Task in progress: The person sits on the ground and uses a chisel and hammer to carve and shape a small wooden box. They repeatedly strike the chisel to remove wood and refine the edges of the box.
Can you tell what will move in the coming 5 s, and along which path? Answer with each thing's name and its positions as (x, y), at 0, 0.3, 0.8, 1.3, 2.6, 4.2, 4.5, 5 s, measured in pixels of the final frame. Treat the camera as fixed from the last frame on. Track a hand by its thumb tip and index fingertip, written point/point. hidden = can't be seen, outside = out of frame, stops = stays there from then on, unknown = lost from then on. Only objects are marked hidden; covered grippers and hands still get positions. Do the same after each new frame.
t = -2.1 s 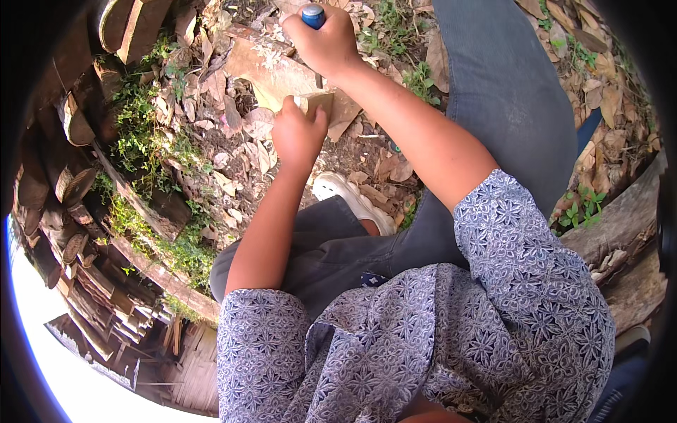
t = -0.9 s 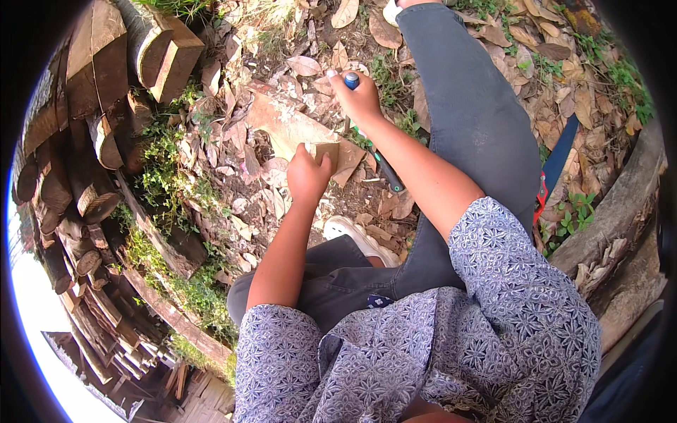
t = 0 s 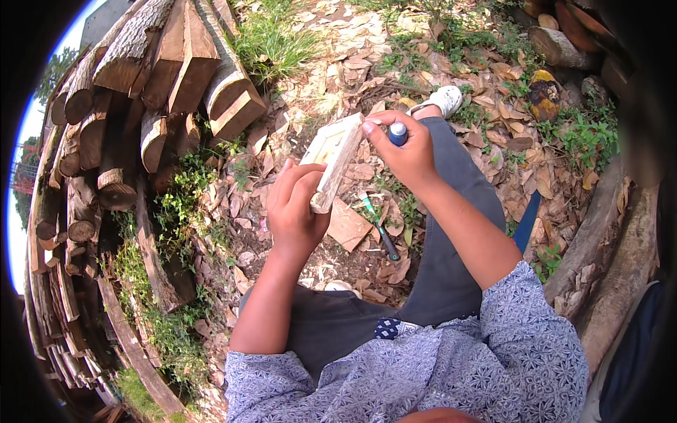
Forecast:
small wooden box: (333, 159) (327, 159) (283, 148) (306, 153) (328, 196) (341, 223) (339, 231) (343, 230)
blue-handled chisel: (398, 135) (404, 126) (401, 128) (378, 125) (358, 207) (361, 236) (375, 202) (377, 187)
left hand: (327, 185)/(321, 175) (318, 186)/(311, 176) (289, 170)/(270, 160) (302, 178)/(286, 168) (320, 188)/(309, 164) (343, 248)/(331, 230) (330, 235)/(323, 222) (329, 234)/(329, 228)
right hand: (367, 127)/(368, 122) (369, 114)/(377, 120) (368, 117)/(367, 116) (344, 118)/(347, 123) (338, 207)/(347, 204) (343, 219)/(347, 230) (357, 195)/(361, 208) (361, 171)/(360, 187)

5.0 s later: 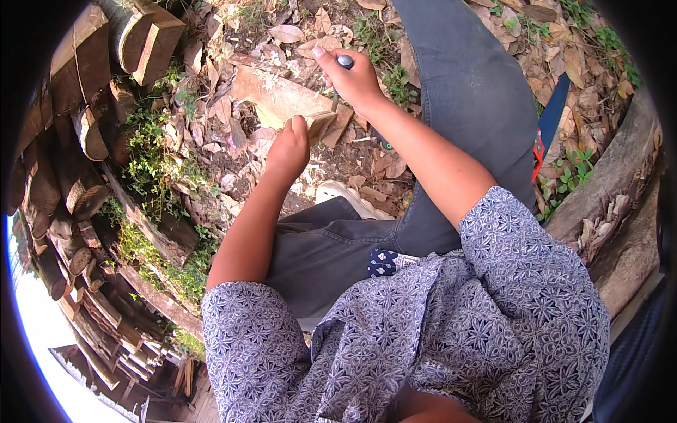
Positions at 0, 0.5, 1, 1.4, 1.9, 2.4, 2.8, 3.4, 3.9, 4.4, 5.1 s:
small wooden box: (317, 125) (322, 126) (322, 126) (318, 125) (300, 105) (311, 126) (319, 115) (312, 106) (303, 115) (312, 120) (312, 118)
blue-handled chisel: (344, 67) (329, 64) (334, 57) (331, 64) (356, 52) (369, 92) (381, 103) (370, 119) (365, 110) (373, 138) (353, 116)
left hand: (301, 135)/(298, 128) (307, 139)/(303, 132) (308, 139)/(305, 132) (307, 137)/(303, 132) (295, 116)/(280, 107) (288, 132)/(292, 113) (319, 127)/(297, 93) (343, 122)/(300, 96) (313, 124)/(295, 109) (326, 135)/(311, 114) (326, 135)/(313, 115)
right hand: (313, 53)/(321, 72) (302, 51)/(311, 74) (306, 46)/(312, 67) (304, 58)/(316, 79) (366, 24)/(357, 48) (389, 88)/(368, 82) (391, 101)/(377, 99) (374, 130)/(371, 116) (364, 121)/(355, 100) (379, 146)/(360, 134) (353, 124)/(342, 114)

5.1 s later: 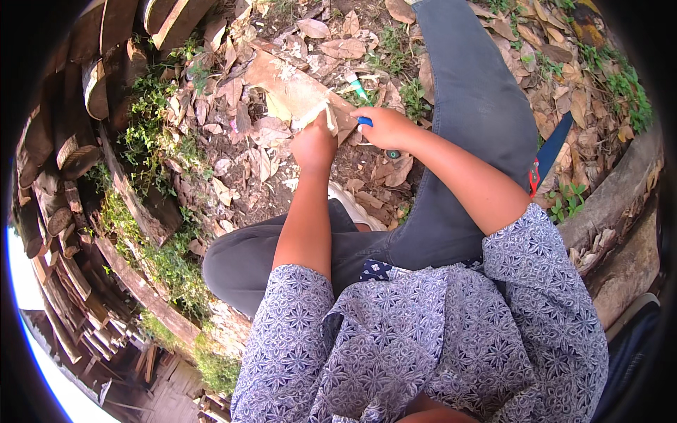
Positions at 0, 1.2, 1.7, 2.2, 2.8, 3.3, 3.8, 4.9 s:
blue-handled chisel: (364, 121) (367, 124) (377, 124) (374, 119) (349, 135) (373, 122) (365, 116) (363, 115)
right hand: (363, 128)/(354, 116) (366, 130)/(358, 120) (383, 128)/(366, 120) (379, 128)/(365, 119) (350, 141)/(343, 132) (378, 129)/(361, 120) (370, 123)/(358, 115) (367, 123)/(355, 115)

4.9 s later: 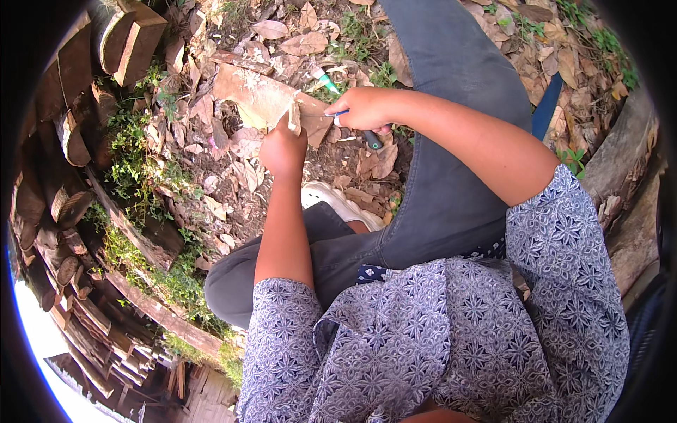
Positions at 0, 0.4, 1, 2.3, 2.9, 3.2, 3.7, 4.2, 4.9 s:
small wooden box: (292, 116) (293, 115) (285, 118) (171, 109) (128, 91) (159, 50) (155, 74) (100, 83) (99, 151)
blue-handled chisel: (335, 113) (322, 113) (325, 117) outside hidden hidden hidden hidden hidden
left hand: (302, 129)/(287, 117) (300, 126)/(283, 117) (294, 124)/(277, 119) (196, 125)/(158, 76) (139, 109)/(118, 71) (168, 69)/(151, 37) (158, 94)/(140, 74) (141, 119)/(75, 81) (135, 156)/(77, 145)
right hand: (340, 122)/(327, 113) (329, 126)/(314, 114) (329, 125)/(317, 115) (193, 62)/(192, 17) unknown

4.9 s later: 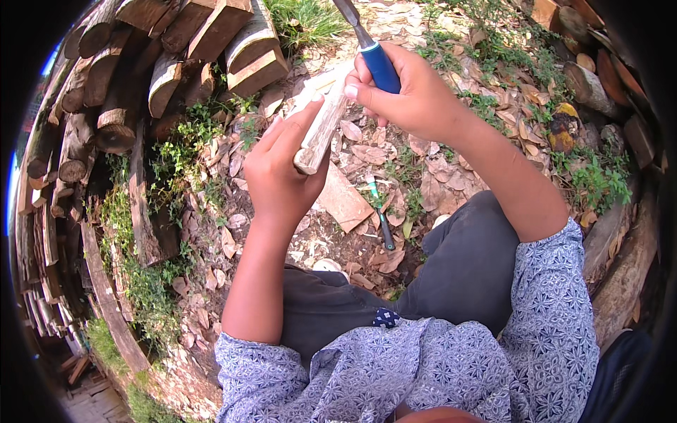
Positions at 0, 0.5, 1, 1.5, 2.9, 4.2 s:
small wooden box: (323, 116) (257, 107) (329, 103) (343, 141) (237, 111) (277, 103)
blue-handled chisel: (372, 54) (466, 19) (398, 56) (365, 76) (355, 117) (348, 94)
left hand: (322, 139)/(320, 100) (270, 120)/(248, 97) (331, 136)/(338, 99) (334, 127)/(276, 78) (209, 104)/(228, 92) (238, 92)/(255, 83)
right hand: (348, 98)/(366, 84) (434, 15)/(448, 23) (365, 81)/(378, 79) (351, 121)/(358, 101) (374, 132)/(341, 102) (360, 108)/(334, 85)

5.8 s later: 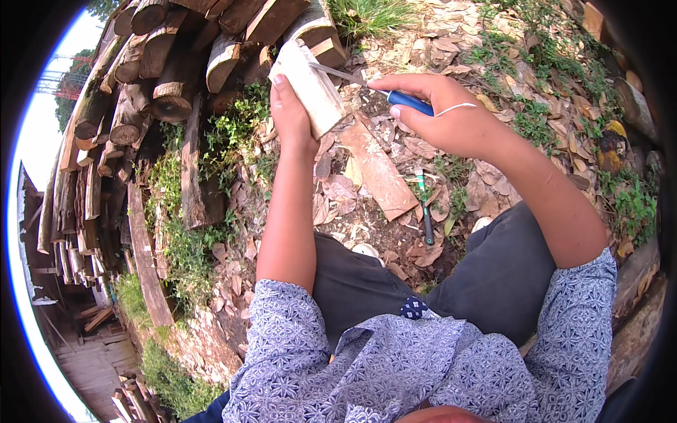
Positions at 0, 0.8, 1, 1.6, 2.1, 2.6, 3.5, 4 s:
small wooden box: (309, 88) (338, 98) (321, 96) (328, 93) (380, 115) (356, 136) (393, 77) (313, 73)
blue-handled chisel: (389, 95) (403, 59) (405, 126) (414, 127) (508, 32) (435, 98) (454, 86) (421, 96)
left hand: (276, 76)/(294, 67) (306, 80)/(330, 73) (289, 83)/(313, 73) (294, 75)/(312, 67) (352, 78)/(360, 73) (353, 109)/(407, 102) (312, 93)/(363, 88) (326, 85)/(320, 82)
right hand: (400, 109)/(375, 87) (404, 76)/(393, 51) (416, 141)/(394, 106) (422, 145)/(400, 112) (490, 40)/(493, 23) (416, 100)/(421, 77) (425, 90)/(432, 88) (410, 123)/(409, 83)

